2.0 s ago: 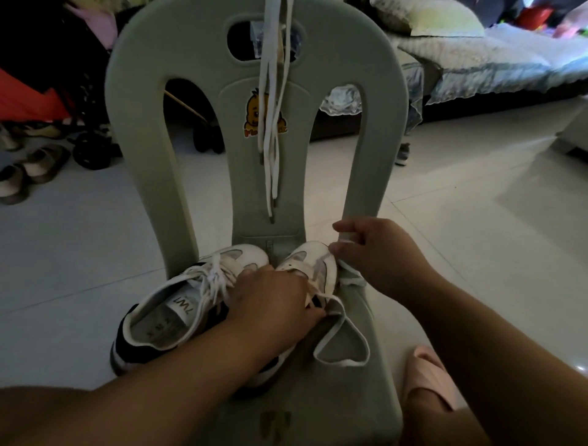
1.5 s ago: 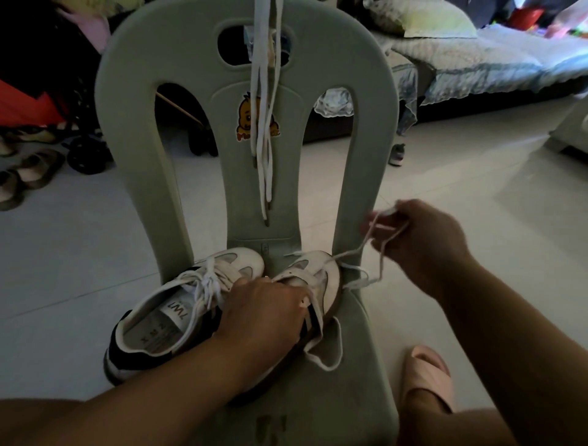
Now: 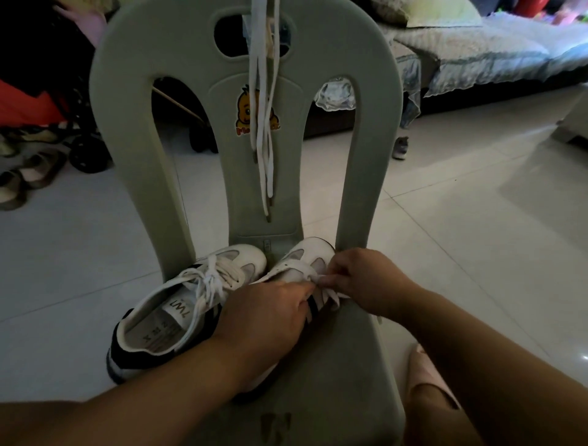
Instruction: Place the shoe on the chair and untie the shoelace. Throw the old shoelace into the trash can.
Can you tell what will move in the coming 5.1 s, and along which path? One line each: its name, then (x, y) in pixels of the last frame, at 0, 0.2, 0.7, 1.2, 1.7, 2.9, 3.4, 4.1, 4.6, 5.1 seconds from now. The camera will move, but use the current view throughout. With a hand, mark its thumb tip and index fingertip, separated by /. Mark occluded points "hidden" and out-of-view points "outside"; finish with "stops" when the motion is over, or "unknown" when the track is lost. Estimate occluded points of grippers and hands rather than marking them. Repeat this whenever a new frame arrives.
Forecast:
white sneaker with black stripes: (292, 299) (289, 298) (299, 297) (292, 303) (294, 313) (325, 322) (350, 313) (346, 340) (307, 340) (299, 347)
white shoelace: (326, 290) (338, 277) (372, 229) (349, 302) (414, 248) (441, 258) (402, 306) (394, 338) stops
left hand: (311, 279)/(324, 259) (305, 276)/(310, 244) (311, 283)/(323, 269) (302, 275)/(310, 255) (295, 271)/(299, 256) (331, 279)/(333, 264) (355, 287)/(360, 272) (348, 305)/(353, 266) (198, 296)/(188, 280) (154, 290)/(132, 313)
right hand: (314, 274)/(326, 283) (329, 241)/(329, 255) (406, 176)/(393, 181) (321, 246)/(321, 252) (441, 190)/(440, 196) (458, 209)/(456, 217) (417, 298)/(407, 287) (404, 254)/(405, 266) (312, 324)/(332, 277) (346, 317)/(338, 306)

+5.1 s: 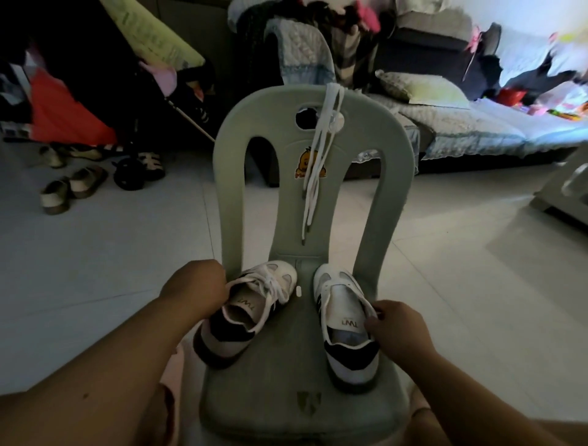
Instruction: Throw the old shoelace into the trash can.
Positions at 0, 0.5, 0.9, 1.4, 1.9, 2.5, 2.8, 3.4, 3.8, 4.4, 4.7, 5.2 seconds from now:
white sneaker with black stripes: (345, 322) (294, 309) (266, 277) (289, 274) stops
white sneaker with black stripes: (244, 309) (234, 256) (214, 256) (272, 277) (342, 337) (334, 346) stops
white shoelace: (264, 282) (245, 218) (226, 222) (288, 246) (351, 304) (348, 308) (352, 302) (345, 302) (343, 302) (362, 300) (362, 297) (351, 299)
left hand: (226, 282)/(215, 294) (193, 238)/(195, 255) (171, 240)/(175, 257) (241, 256)/(241, 269) (323, 316)/(320, 328) (357, 307)/(355, 280) (363, 301)/(359, 306) (347, 288)/(348, 290) (356, 315)/(353, 285) (347, 318)/(351, 312) (363, 306)/(364, 308) (354, 299)/(358, 299)
right hand: (367, 317)/(360, 310) (318, 315)/(314, 317) (258, 283)/(261, 286) (325, 271)/(326, 268) (361, 304)/(357, 290) (357, 303)/(363, 304) (353, 282)/(355, 282) (343, 297)/(348, 300) (351, 285)/(353, 297) (431, 225)/(422, 230) (371, 254)/(368, 262) (351, 304)/(361, 310)

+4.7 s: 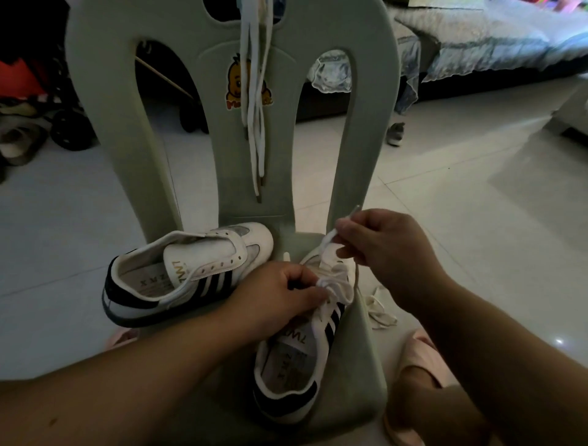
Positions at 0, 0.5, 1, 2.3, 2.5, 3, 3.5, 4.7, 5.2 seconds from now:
white sneaker with black stripes: (300, 336) (298, 333) (299, 333) (297, 332) (289, 318) (312, 335) (298, 337) (306, 332) (294, 337)
white shoelace: (329, 274) (315, 276) (312, 277) (297, 289) (298, 274) (298, 269) (294, 296) (310, 291) (314, 313)
left hand: (328, 288)/(329, 291) (316, 279)/(321, 279) (306, 285)/(306, 294) (286, 261)/(291, 249) (262, 249)/(262, 231) (236, 234)/(240, 210) (176, 207)/(194, 188) (284, 285)/(281, 287) (298, 309)/(294, 308)
right hand: (337, 217)/(333, 228) (313, 286)/(325, 294) (394, 210)/(382, 220) (290, 316)/(299, 314) (307, 291)/(313, 301) (339, 286)/(349, 303) (383, 249)/(372, 260) (338, 312)/(328, 286) (307, 275)/(294, 269)

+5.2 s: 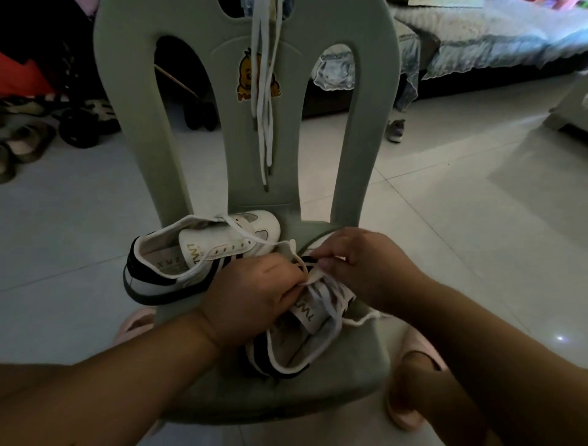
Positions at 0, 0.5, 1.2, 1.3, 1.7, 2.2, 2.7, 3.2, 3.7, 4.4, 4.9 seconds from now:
white sneaker with black stripes: (303, 311) (305, 317) (307, 300) (307, 297) (310, 305) (312, 308) (306, 304) (306, 307) (295, 305) (297, 309) (300, 309)
white shoelace: (322, 287) (319, 292) (324, 260) (327, 258) (312, 266) (312, 269) (326, 260) (300, 266) (312, 270) (311, 276) (315, 272)
left hand: (308, 282)/(303, 283) (308, 284)/(306, 276) (296, 255)/(294, 256) (300, 255)/(299, 259) (307, 264)/(304, 268) (314, 266)/(307, 272) (297, 259)/(293, 267) (302, 266)/(294, 273) (295, 266)/(286, 271) (332, 292)/(317, 287) (329, 304)/(311, 306)
right hand: (315, 253)/(302, 248) (308, 287)/(299, 275) (357, 246)/(371, 263) (346, 262)/(352, 257) (307, 259)/(303, 253) (303, 264)/(299, 256) (342, 237)/(345, 219) (301, 254)/(297, 264) (306, 256)/(319, 244) (315, 269)/(311, 268) (320, 266)/(313, 254)

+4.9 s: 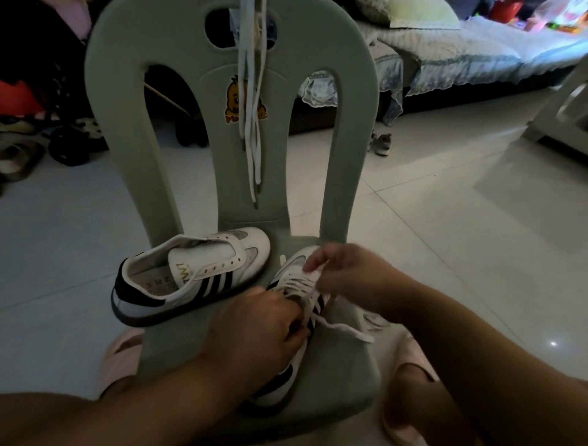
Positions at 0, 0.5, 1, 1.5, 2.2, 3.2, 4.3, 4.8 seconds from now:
white sneaker with black stripes: (289, 326) (290, 326) (287, 329) (314, 325) (314, 324) (315, 325) (300, 323) (293, 324)
white shoelace: (303, 290) (299, 287) (300, 284) (303, 291) (315, 288) (295, 284) (296, 275) (296, 280)
left hand: (317, 322)/(300, 324) (312, 322)/(300, 329) (298, 308)/(301, 305) (290, 305)/(291, 287) (323, 286)/(322, 293) (257, 231)/(259, 237) (288, 315)/(271, 320) (284, 288)/(276, 300)
right hand: (308, 283)/(301, 272) (309, 307)/(306, 301) (301, 318)/(312, 330) (332, 301)/(342, 312) (326, 300)/(338, 311) (334, 300)/(342, 314) (335, 248)/(330, 243) (298, 268)/(291, 249)

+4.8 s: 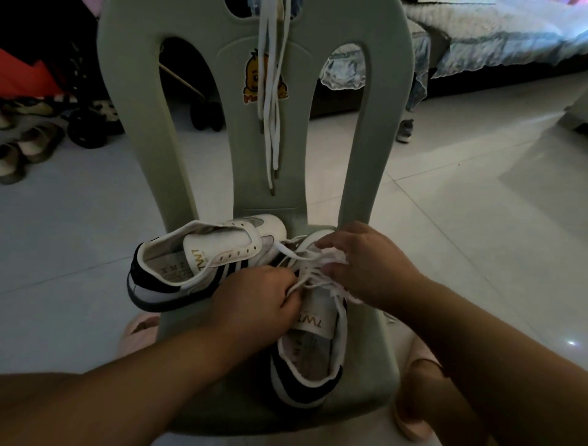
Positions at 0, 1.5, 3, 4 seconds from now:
white sneaker with black stripes: (311, 317) (298, 312) (297, 327) (304, 325)
white shoelace: (314, 271) (326, 288) (329, 309) (343, 291)
left hand: (302, 280)/(293, 292) (305, 281)/(301, 273) (303, 294)/(302, 290) (299, 299)/(297, 297)
right hand: (317, 259)/(310, 239) (311, 264)/(321, 272) (304, 274)/(292, 276) (381, 188)/(372, 197)

